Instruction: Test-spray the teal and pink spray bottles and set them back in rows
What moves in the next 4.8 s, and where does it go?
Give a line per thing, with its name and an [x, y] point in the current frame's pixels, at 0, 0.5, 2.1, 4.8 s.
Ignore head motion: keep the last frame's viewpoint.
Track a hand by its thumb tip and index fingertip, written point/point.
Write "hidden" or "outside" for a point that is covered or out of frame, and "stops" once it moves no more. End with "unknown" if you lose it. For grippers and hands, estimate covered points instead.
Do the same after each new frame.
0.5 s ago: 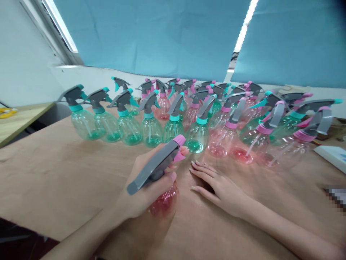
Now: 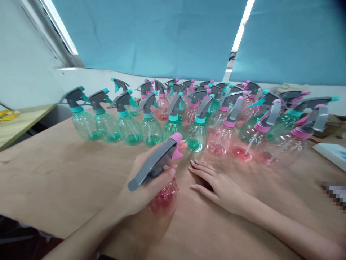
pink spray bottle: [163, 184] [173, 189] hidden [336, 155]
left hand: [177, 167]/[182, 140] [188, 171]/[190, 138] [226, 205]/[224, 167] [144, 212]/[151, 195]

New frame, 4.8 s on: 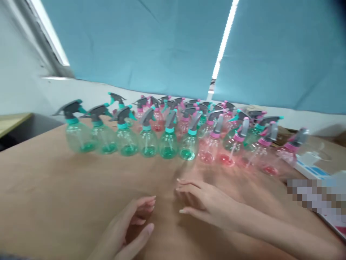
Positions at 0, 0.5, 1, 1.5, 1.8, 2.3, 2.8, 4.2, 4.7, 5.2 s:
teal spray bottle: [77, 131] [77, 131] [69, 138] [60, 144] [72, 176] [149, 196] [169, 197] [170, 174] [168, 174] hidden
left hand: [148, 220]/[153, 203] [79, 184]/[83, 180] unknown
right hand: [183, 213]/[178, 193] [117, 211]/[119, 189] [115, 208]/[118, 187] [114, 208]/[117, 188] [115, 215]/[117, 184] [142, 241]/[143, 184] [165, 248]/[161, 184] [185, 194]/[178, 174] [186, 189]/[179, 175] [187, 188]/[180, 176]

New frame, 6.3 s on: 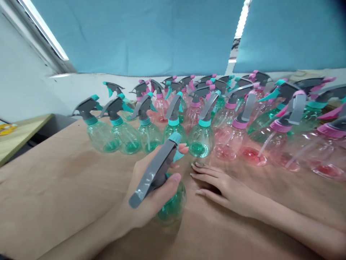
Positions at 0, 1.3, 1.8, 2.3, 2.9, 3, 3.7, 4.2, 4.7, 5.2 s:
teal spray bottle: [167, 190] [169, 184] [165, 186] [168, 182] [169, 181] [169, 182] [167, 182] [164, 186] [166, 185] [167, 184]
left hand: [180, 179]/[191, 142] [176, 176]/[190, 150] [173, 173]/[180, 165] [179, 168]/[184, 146] [179, 164]/[185, 145] [179, 163]/[185, 146] [175, 166]/[180, 153] [171, 169]/[181, 154] unknown

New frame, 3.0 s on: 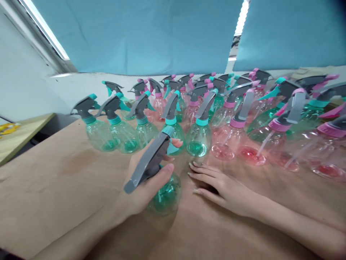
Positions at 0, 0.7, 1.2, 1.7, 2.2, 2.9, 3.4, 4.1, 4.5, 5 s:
teal spray bottle: [163, 181] [161, 182] [157, 185] [159, 185] [161, 184] [161, 183] [161, 183] [158, 188] [161, 184] [162, 185]
left hand: [173, 163]/[180, 146] [169, 165]/[175, 153] [165, 169]/[176, 153] unknown

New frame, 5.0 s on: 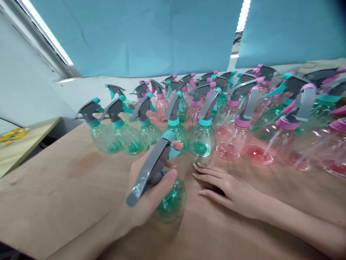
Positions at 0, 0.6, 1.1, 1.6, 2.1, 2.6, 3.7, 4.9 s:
teal spray bottle: [167, 187] [167, 187] [167, 187] [163, 191] [167, 187] [165, 189] [46, 176] [76, 141]
teal spray bottle: [102, 131] [102, 131] [102, 131] [102, 131] [102, 131] [102, 131] [97, 138] [101, 145]
left hand: [174, 166]/[180, 148] [176, 166]/[182, 149] [175, 171]/[181, 149] [171, 179]/[184, 164] [177, 171]/[188, 154] [182, 192]/[174, 162] [55, 174]/[57, 161] [81, 138]/[81, 131]
right hand: [202, 193]/[192, 177] [202, 194]/[192, 177] [202, 193]/[191, 177] [202, 193]/[192, 177] [203, 194]/[191, 176] [199, 190]/[191, 177] [89, 152]/[95, 139] [88, 151]/[96, 136]

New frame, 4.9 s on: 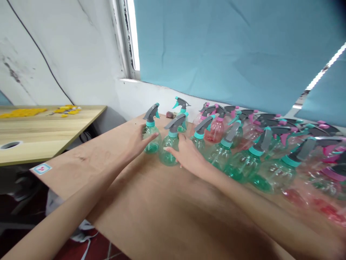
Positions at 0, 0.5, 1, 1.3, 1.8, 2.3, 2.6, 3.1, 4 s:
teal spray bottle: [171, 144] [188, 167] [242, 209] [293, 248] outside [302, 231] [308, 234] [306, 234] [311, 236]
left hand: [158, 133]/[152, 125] [161, 134]/[152, 123] [206, 185]/[195, 161] unknown
right hand: [167, 146]/[172, 135] [186, 176]/[192, 165] [250, 229]/[249, 202] outside/[283, 230] outside/[283, 216] outside/[270, 210] outside/[269, 210] outside/[270, 210] [299, 259]/[270, 211]

